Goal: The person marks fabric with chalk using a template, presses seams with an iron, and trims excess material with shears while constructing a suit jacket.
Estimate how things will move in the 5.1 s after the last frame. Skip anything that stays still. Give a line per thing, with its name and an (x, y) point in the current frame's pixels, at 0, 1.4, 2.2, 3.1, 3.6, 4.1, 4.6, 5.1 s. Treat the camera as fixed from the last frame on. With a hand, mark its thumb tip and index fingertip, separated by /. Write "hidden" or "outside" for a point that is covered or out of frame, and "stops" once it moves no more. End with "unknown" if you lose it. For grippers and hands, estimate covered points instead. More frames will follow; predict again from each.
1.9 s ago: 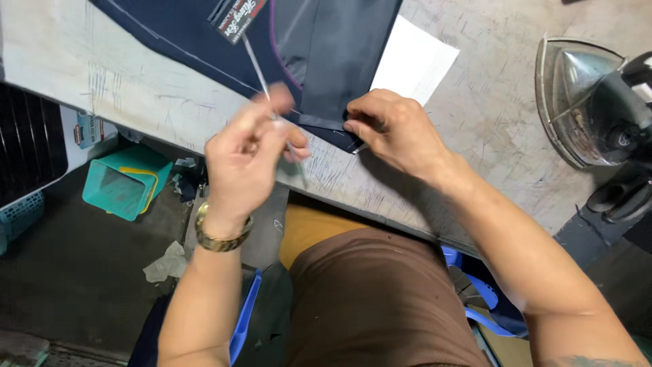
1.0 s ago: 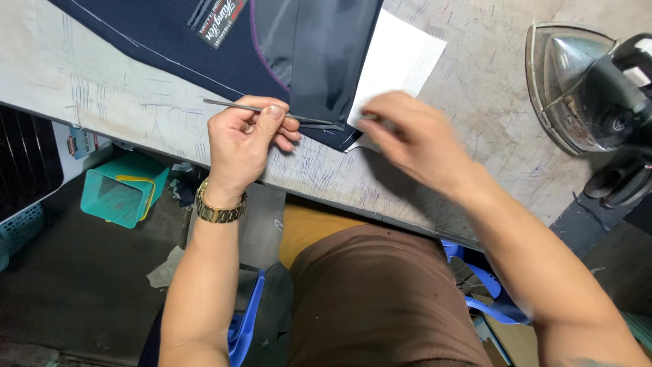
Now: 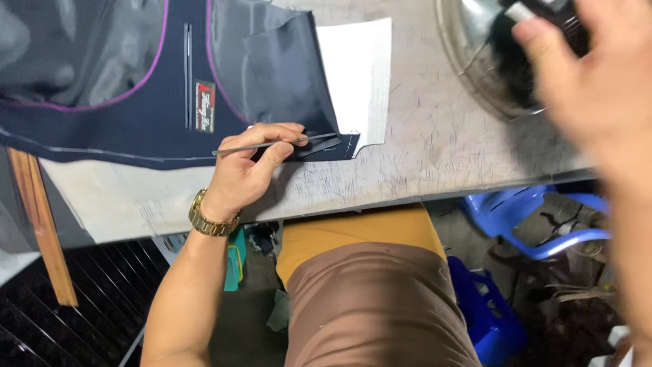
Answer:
thin metal rod: (275, 144) (276, 140) (275, 143) (274, 141) (275, 142) (266, 155) stops
steam iron with black handle: hidden hidden (406, 186) (391, 195) (388, 185) (398, 192) (389, 189) (389, 196)
left hand: (288, 143)/(295, 141) (287, 139)/(293, 141) (289, 144)/(295, 144) (286, 141)/(292, 142) (288, 142)/(293, 142) (282, 153)/(287, 153) stops

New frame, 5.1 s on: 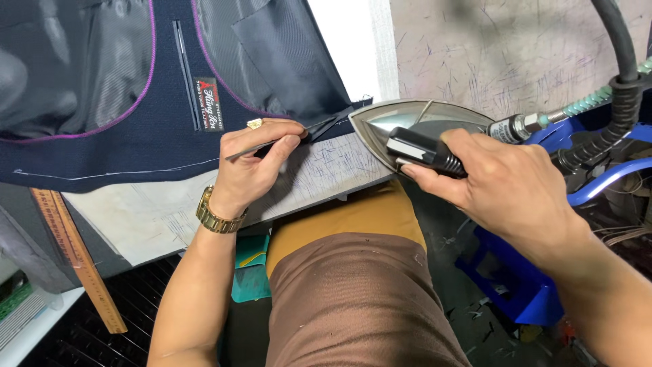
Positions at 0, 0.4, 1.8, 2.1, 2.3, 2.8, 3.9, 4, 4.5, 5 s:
thin metal rod: (283, 138) (279, 143) (269, 142) (268, 142) (265, 149) (260, 153) (338, 159) (330, 169) (400, 139) hidden
steam iron with black handle: (428, 143) (419, 138) (425, 138) (410, 137) (437, 135) (404, 141) outside outside outside outside
navy jacket panel with grey lining: (175, 84) (175, 84) (175, 84) (175, 84) (175, 84) (175, 84) (172, 103) (174, 106) (191, 105) (198, 92)
left hand: (295, 135)/(300, 134) (291, 138)/(297, 138) (283, 137)/(289, 138) (283, 137)/(289, 138) (279, 143)/(285, 143) (275, 149)/(281, 148) (332, 165)/(326, 151) (332, 167)/(330, 157) (406, 141)/(409, 148) (435, 133)/(432, 144)
right hand: (412, 172)/(456, 154) (398, 168)/(449, 154) (414, 177)/(454, 142) (388, 179)/(439, 153) (417, 175)/(463, 141) (379, 183)/(429, 158) unknown

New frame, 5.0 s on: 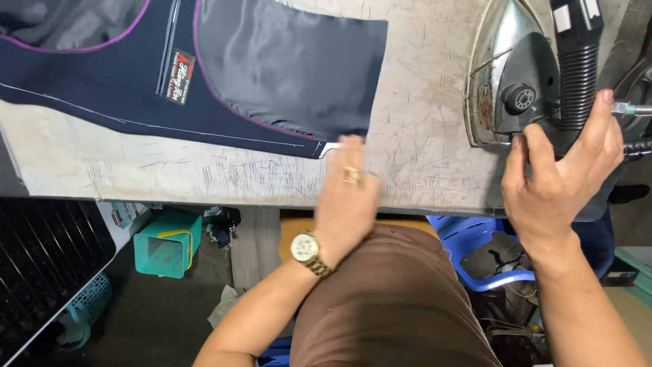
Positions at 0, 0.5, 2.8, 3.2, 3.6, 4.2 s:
steam iron with black handle: (530, 82) (532, 79) (487, 136) hidden hidden hidden
large tailor's shears: hidden outside (379, 263) (204, 224) (189, 218) (183, 205)
navy jacket panel with grey lining: (168, 56) (169, 45) outside (162, 5) stops
left hand: (370, 184)/(365, 191) (418, 187)/(411, 193) (259, 126)/(277, 126) (260, 133)/(273, 133) (258, 132)/(273, 134) (250, 127)/(269, 127)
right hand: (532, 132)/(533, 129) (533, 131)/(537, 130) (370, 264)/(368, 249) (167, 253)/(182, 235) (148, 239)/(158, 223) (128, 222)/(145, 202)

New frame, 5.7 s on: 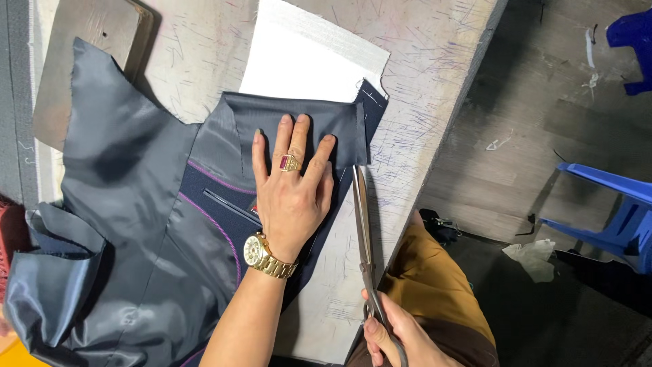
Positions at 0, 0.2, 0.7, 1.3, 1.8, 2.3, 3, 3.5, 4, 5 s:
large tailor's shears: (368, 269) (369, 269) (368, 265) (360, 249) (357, 245) (358, 245) (358, 243) (359, 237) (362, 258) (364, 275)
right hand: (364, 320)/(356, 296) (365, 321)/(357, 295) (362, 314)/(355, 292) (351, 301)/(347, 279) (349, 297)/(346, 275) (351, 293)/(345, 280) (351, 291)/(346, 279) (353, 286)/(346, 276) (358, 307)/(350, 296) (362, 325)/(353, 310)

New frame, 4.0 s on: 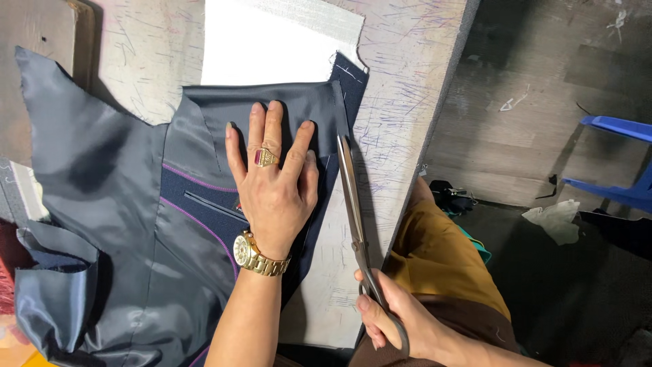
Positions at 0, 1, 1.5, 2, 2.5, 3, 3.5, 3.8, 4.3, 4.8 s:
large tailor's shears: (360, 246) (363, 262) (366, 258) (358, 239) (352, 232) stops
right hand: (357, 297)/(350, 285) (363, 315)/(355, 298) (364, 312)/(355, 296) (354, 292)/(346, 275) (347, 286)/(342, 273) (350, 286)/(342, 272) (355, 285)/(348, 277) (355, 282)/(349, 273) stops

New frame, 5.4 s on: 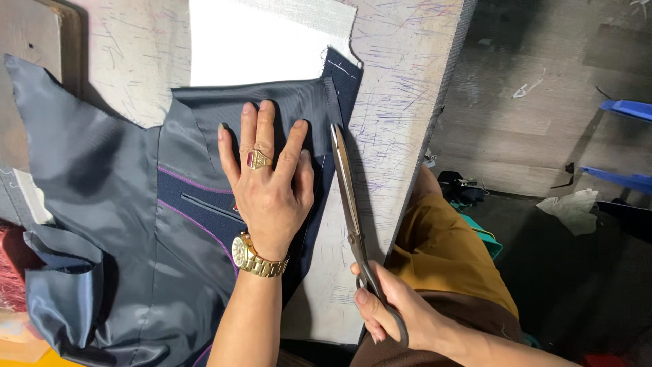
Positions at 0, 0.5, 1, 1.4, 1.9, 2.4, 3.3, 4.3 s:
large tailor's shears: (356, 239) (354, 237) (352, 224) (352, 223) (356, 229) (398, 234) (520, 74) hidden
navy jacket panel with grey lining: (157, 200) (157, 200) (157, 200) (157, 200) (157, 200) (157, 200) (157, 200) (176, 235)
left hand: (299, 151)/(305, 125) (299, 150)/(305, 125) (299, 151)/(305, 124) (298, 150)/(305, 124) (298, 150)/(304, 123) (300, 151)/(304, 124) (417, 191)/(397, 166) (290, 41)/(254, 19)
right hand: (354, 292)/(350, 281) (353, 292)/(346, 281) (350, 277)/(344, 265) (349, 275)/(345, 264) (359, 285)/(355, 264) (395, 294)/(384, 274) (524, 160)/(520, 122) unknown

